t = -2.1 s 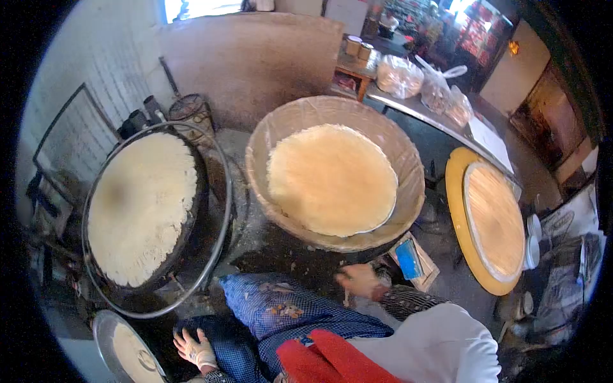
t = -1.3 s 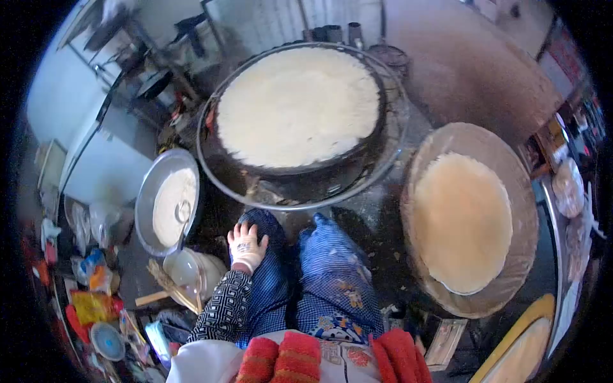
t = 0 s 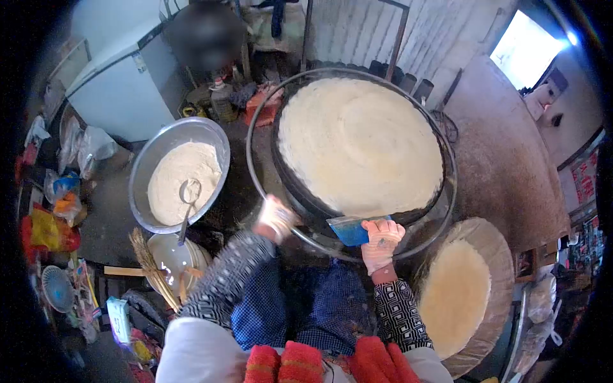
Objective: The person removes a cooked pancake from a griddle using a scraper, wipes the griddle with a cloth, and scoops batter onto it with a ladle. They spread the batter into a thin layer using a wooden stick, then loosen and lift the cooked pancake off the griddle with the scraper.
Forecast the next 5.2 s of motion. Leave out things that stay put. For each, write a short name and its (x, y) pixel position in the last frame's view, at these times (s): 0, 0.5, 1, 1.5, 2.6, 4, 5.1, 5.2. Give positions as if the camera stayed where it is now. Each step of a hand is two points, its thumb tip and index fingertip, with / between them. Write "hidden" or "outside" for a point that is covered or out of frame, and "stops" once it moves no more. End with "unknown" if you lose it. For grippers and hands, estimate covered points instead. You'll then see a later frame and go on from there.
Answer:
blue scraper: (356, 230) (364, 248) (347, 241) (343, 234) (304, 198) (329, 201) (316, 140) (315, 138)
large thin pancake: (359, 146) (359, 146) (359, 146) (359, 146) (364, 146) (365, 141) (367, 131) (367, 132)
round rotating griddle with metal ring: (357, 155) (362, 155) (362, 155) (362, 155) (362, 155) (372, 152) (358, 147) (358, 147)
left hand: (289, 225)/(282, 224) (306, 295)/(298, 265) (288, 286)/(276, 258) (286, 284)/(276, 258) (283, 278)/(272, 253) (285, 234)/(286, 221) (264, 232)/(265, 220) (248, 198)/(248, 188)
right hand: (366, 231)/(365, 226) (373, 235)/(373, 234) (362, 227)/(362, 225) (359, 222)/(360, 219) (330, 204)/(322, 193) (337, 208)/(336, 199) (328, 158)/(331, 152) (328, 155)/(330, 149)

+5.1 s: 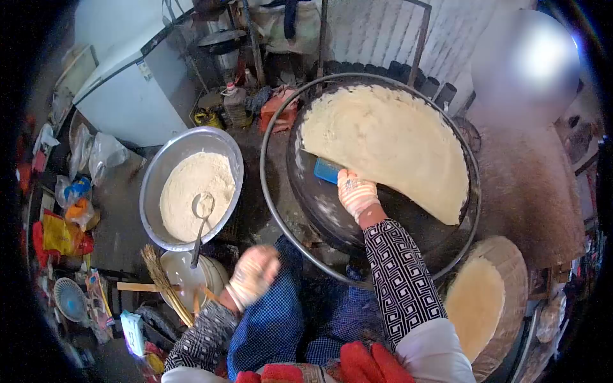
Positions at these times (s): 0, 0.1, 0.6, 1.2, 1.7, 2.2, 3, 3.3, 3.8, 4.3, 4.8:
blue scraper: (329, 171) (329, 167) (324, 171) (330, 172) (336, 171) (345, 182) (359, 200) (346, 149) (375, 130) (438, 311) outside
large thin pancake: (388, 144) (387, 144) (386, 147) (386, 142) (393, 146) (402, 120) (396, 158) (396, 137) (412, 139) (437, 186) (437, 186)
left hand: (274, 267)/(275, 255) (256, 232)/(256, 221) (359, 298)/(352, 289) (297, 263)/(296, 241) (317, 158)/(324, 135) (437, 172)/(446, 158) (310, 314)/(302, 291) (306, 308)/(300, 285) (303, 308)/(297, 287) (309, 310)/(308, 294) (350, 337)/(363, 320)
right hand: (344, 183)/(347, 176) (344, 179)/(347, 171) (338, 182)/(339, 174) (345, 183)/(348, 174) (349, 175)/(350, 159) (375, 165)/(377, 156) (371, 203)/(370, 188) (358, 150)/(363, 142) (379, 136)/(384, 129) (437, 323)/(442, 311) outside

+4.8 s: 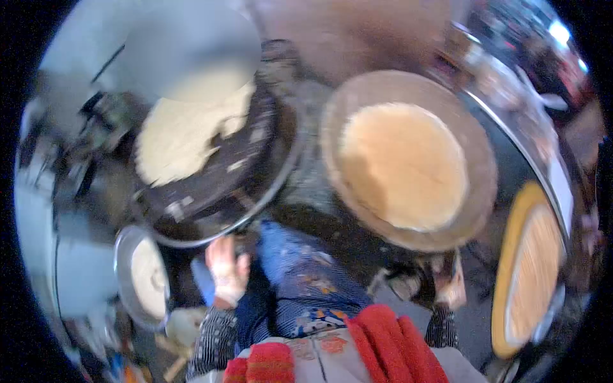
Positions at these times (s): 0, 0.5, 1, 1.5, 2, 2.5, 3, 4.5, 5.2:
blue scraper: (452, 266) (439, 261) (439, 261) (439, 261) (439, 261) (439, 261) (439, 261) (212, 198) (183, 201)
large thin pancake: (192, 124) (172, 126) (192, 142) (243, 146) (448, 103) (406, 160) (400, 162) (400, 156) (400, 156)
left hand: (245, 259)/(231, 238) (171, 178)/(154, 173) (205, 181)/(190, 173) (202, 235)/(191, 230) (220, 240)/(211, 233) (207, 240)/(203, 237) (194, 245)/(192, 241) (151, 262)/(153, 260) (221, 242)/(227, 239)
right hand: (450, 276)/(458, 270) (339, 258)/(349, 247) (287, 195)/(287, 189) (304, 135)/(303, 132) (442, 7)/(446, 10) (364, 169)/(365, 166) (360, 182)/(365, 181) (213, 191)/(210, 192) (182, 193)/(181, 193)

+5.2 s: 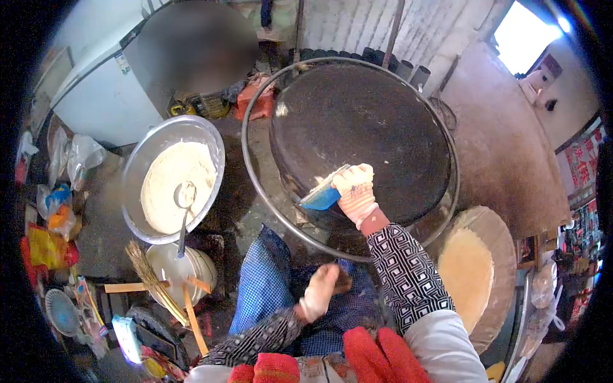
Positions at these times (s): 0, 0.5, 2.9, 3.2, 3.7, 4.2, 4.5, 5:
blue scraper: (325, 191) (325, 197) (435, 378) (434, 376) (425, 373) (421, 381) stops
left hand: (329, 263)/(334, 263) (279, 270)/(266, 248) (324, 279)/(318, 264) (319, 279)/(315, 262) (294, 262)/(291, 248) (288, 264)/(282, 249) (293, 269)/(289, 254) (294, 261)/(291, 247)
right hand: (334, 185)/(333, 183) (329, 192)/(329, 190) (424, 379)/(436, 382) (440, 381)/outside (425, 374)/(433, 376) (412, 373)/(432, 373) (425, 364)/(437, 366) (414, 361)/(424, 356)

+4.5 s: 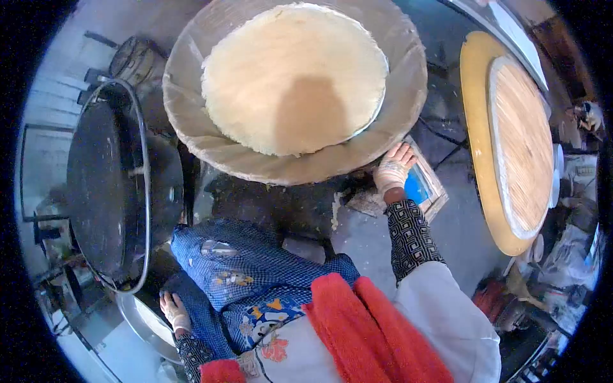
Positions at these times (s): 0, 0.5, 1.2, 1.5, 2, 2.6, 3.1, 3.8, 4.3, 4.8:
dark square wiping cloth: hidden hidden hidden hidden hidden (364, 189) (363, 196) (85, 243) (102, 209) (100, 192)
left hand: (174, 296)/(166, 292) (172, 289)/(163, 286) (174, 294)/(165, 291) (175, 295)/(166, 291) (180, 328)/(176, 328) (192, 343)/(191, 344) (193, 345)/(189, 344) (184, 322)/(173, 320) (166, 332)/(158, 328) (145, 290)/(143, 287)
right hand: (386, 159)/(402, 142) (361, 182)/(361, 164) (370, 167)/(383, 143) (371, 193)/(374, 178) (353, 186)/(358, 174) (352, 195)/(354, 183) (350, 232)/(344, 221) (118, 254)/(98, 255) (101, 241)/(95, 218) (99, 214)/(95, 192)

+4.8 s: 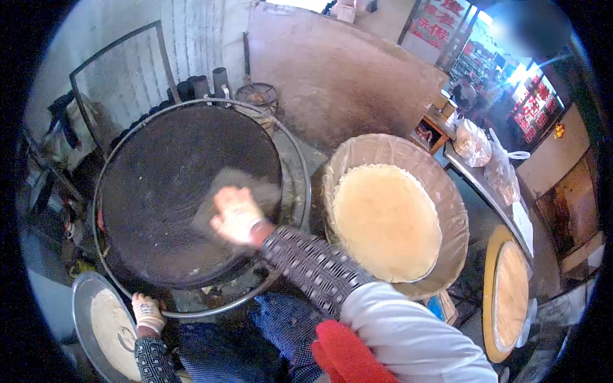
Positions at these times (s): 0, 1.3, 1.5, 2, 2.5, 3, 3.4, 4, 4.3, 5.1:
round rotating griddle with metal ring: (192, 194) (181, 202) (181, 202) (194, 194) (189, 197) stops
dark square wiping cloth: (236, 205) (138, 269) (148, 220) (241, 180) (196, 226) (156, 206) (193, 247) (141, 222) (193, 257) (157, 288)
left hand: (159, 312)/(156, 307) (226, 349)/(203, 338) (178, 345)/(152, 332) (188, 315)/(179, 309) (252, 358)/(235, 342) (217, 361)/(204, 352) (222, 360)/(209, 352) (216, 358)/(205, 352) (220, 358)/(208, 353) (148, 324)/(153, 304)
right hand: (216, 221)/(222, 196) (127, 289)/(118, 262) (132, 231)/(135, 208) (218, 185)/(229, 170) (181, 243)/(188, 231) (142, 213)/(149, 196) (189, 264)/(177, 235) (127, 230)/(131, 207) (182, 271)/(175, 236) (152, 321)/(143, 289)

